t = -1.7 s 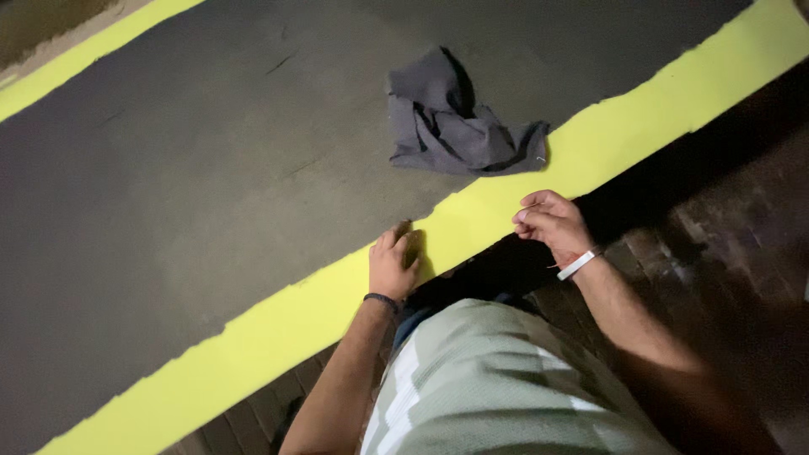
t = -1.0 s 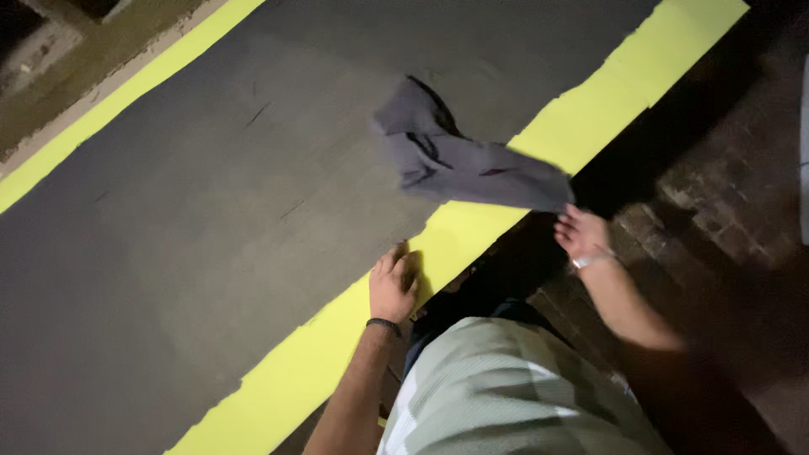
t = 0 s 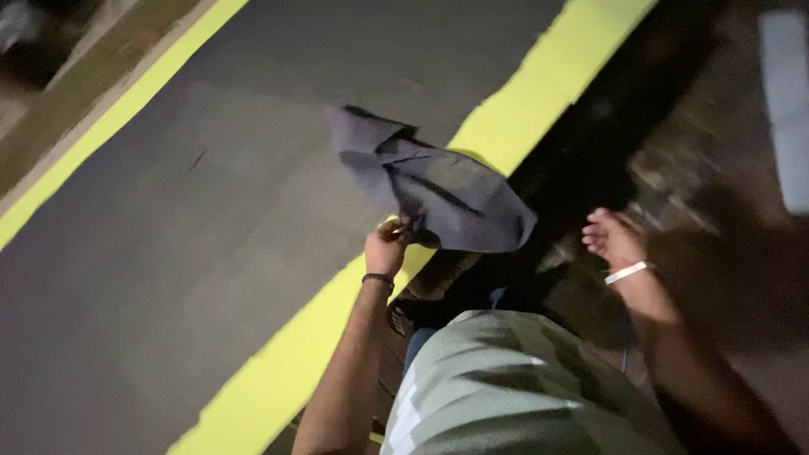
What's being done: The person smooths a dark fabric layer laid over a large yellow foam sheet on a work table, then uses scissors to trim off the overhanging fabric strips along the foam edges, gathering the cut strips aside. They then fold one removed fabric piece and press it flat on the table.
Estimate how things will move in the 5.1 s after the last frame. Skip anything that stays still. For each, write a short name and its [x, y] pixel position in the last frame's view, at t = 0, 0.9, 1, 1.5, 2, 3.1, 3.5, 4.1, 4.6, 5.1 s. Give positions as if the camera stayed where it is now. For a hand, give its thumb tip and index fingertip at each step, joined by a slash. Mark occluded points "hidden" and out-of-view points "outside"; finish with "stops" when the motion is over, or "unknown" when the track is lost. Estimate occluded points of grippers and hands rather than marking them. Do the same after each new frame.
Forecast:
dark grey fabric piece: [432, 185] [348, 289] [349, 330] outside outside outside [81, 438] [169, 397] [185, 395] [185, 398]
left hand: [407, 233]/[406, 221] [360, 388]/[369, 382] [348, 444]/[359, 425] outside outside outside outside/[209, 451] [274, 442]/[277, 444] [289, 450]/[274, 447] outside
right hand: [595, 215]/[593, 216] [389, 274]/[384, 264] [391, 295]/[384, 291] outside outside outside [176, 306]/[183, 301] [258, 286]/[260, 285] [274, 293]/[273, 285] [152, 320]/[142, 293]

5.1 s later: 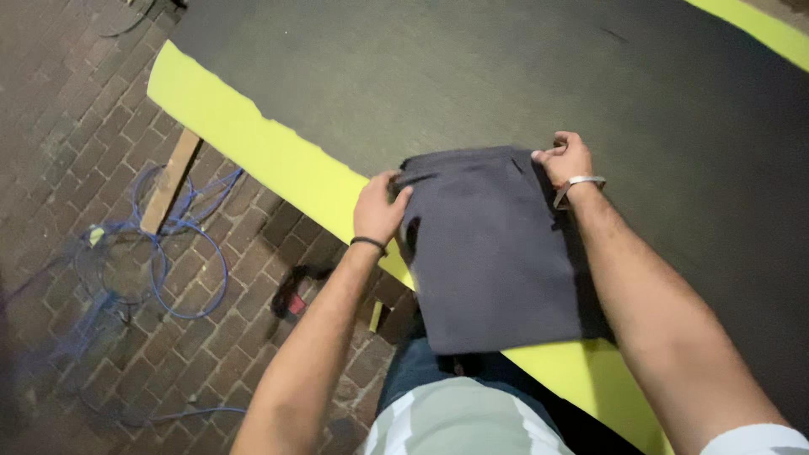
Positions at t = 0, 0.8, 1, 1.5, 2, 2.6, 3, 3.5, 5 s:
dark grey fabric piece: [493, 250] [482, 253] [487, 253] [484, 242] [480, 239] [490, 238] stops
left hand: [409, 190]/[395, 175] [410, 202]/[397, 196] [414, 198]/[404, 189] [405, 178]/[404, 167] [406, 172]/[405, 160] [465, 210]/[454, 171] [458, 207]/[448, 168] [482, 309]/[476, 270] [424, 298]/[430, 286]
right hand: [533, 154]/[559, 131] [519, 183]/[528, 177] [535, 184]/[544, 176] [554, 157]/[557, 144] [544, 155]/[550, 140] [502, 174]/[544, 139] [511, 261]/[556, 229] [534, 319]/[572, 281] [596, 273]/[592, 261]

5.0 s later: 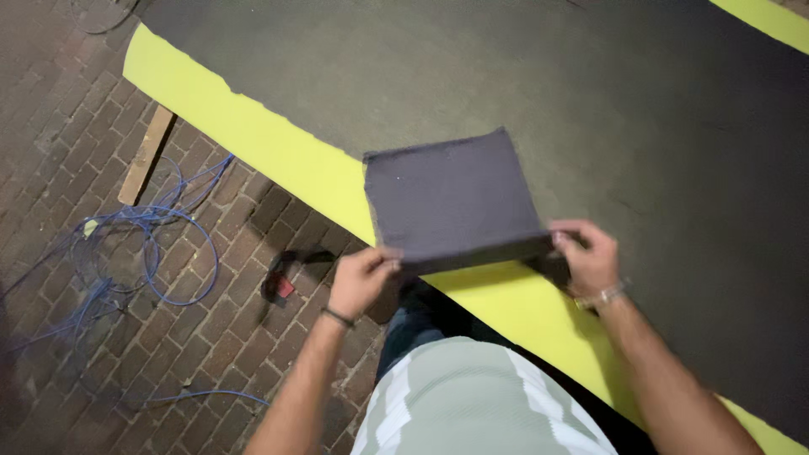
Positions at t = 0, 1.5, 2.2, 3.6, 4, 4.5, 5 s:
dark grey fabric piece: [451, 205] [455, 179] [455, 179] [454, 171] [472, 205] [471, 194] [471, 194]
left hand: [394, 266]/[400, 255] [426, 183]/[409, 149] [433, 229]/[414, 189] [392, 208]/[392, 191] [387, 166]/[376, 144] [459, 192]/[450, 158] [430, 185]/[401, 151]
right hand: [559, 239]/[555, 228] [511, 158]/[552, 124] [539, 211]/[568, 187] [540, 186]/[534, 178] [559, 135]/[550, 145] [465, 194]/[481, 157] [530, 180]/[575, 157]

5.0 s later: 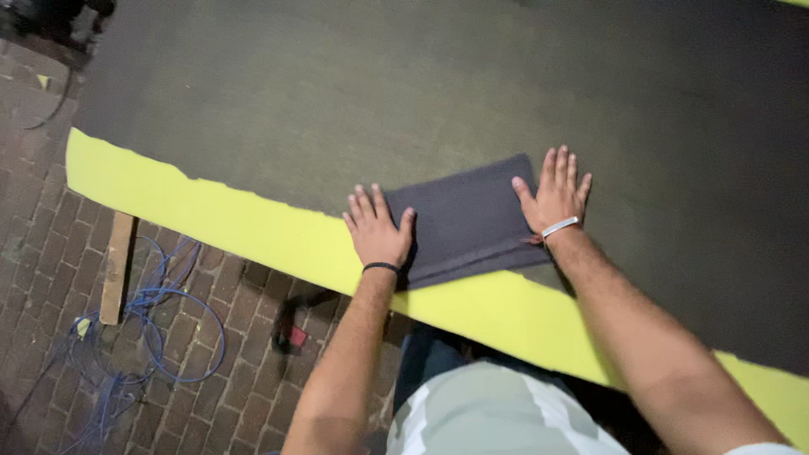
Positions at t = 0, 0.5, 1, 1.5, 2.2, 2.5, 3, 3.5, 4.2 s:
dark grey fabric piece: [465, 224] [465, 224] [452, 217] [451, 216] [464, 232] stops
left hand: [413, 210]/[375, 183] [424, 253]/[400, 221] [422, 276]/[419, 265] [404, 276]/[413, 262] [399, 227]/[386, 213] [395, 228]/[381, 214] [458, 271]/[449, 242] [448, 261]/[428, 227] [463, 245]/[438, 209]
right hand: [511, 180]/[550, 146] [514, 226]/[538, 187] [502, 253]/[502, 231] [525, 235]/[512, 230] [523, 199]/[532, 192] [522, 198]/[539, 185] [460, 269]/[453, 244] [451, 262]/[450, 223] [455, 254]/[459, 211]

